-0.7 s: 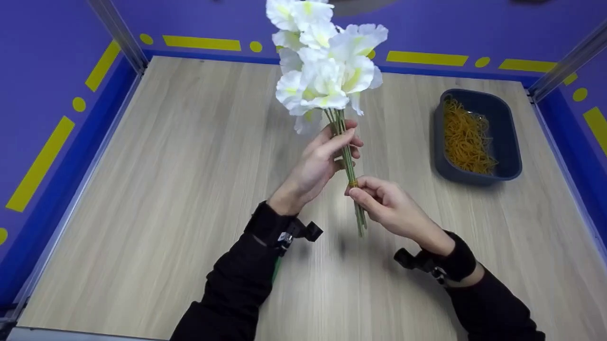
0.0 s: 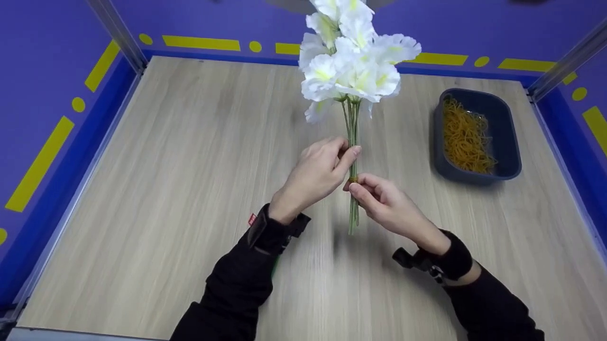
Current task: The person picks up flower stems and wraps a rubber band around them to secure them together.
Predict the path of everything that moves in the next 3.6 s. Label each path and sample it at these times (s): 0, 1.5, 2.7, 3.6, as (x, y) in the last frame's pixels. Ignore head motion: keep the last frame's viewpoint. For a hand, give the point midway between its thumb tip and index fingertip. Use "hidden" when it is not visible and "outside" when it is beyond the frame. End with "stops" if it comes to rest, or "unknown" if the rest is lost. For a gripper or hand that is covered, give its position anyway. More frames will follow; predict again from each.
bunch of white artificial flowers: (352, 99) (346, 129) (344, 144) (344, 144)
left hand: (357, 159) (346, 173) (343, 185) (344, 184)
right hand: (352, 194) (351, 203) (349, 214) (350, 213)

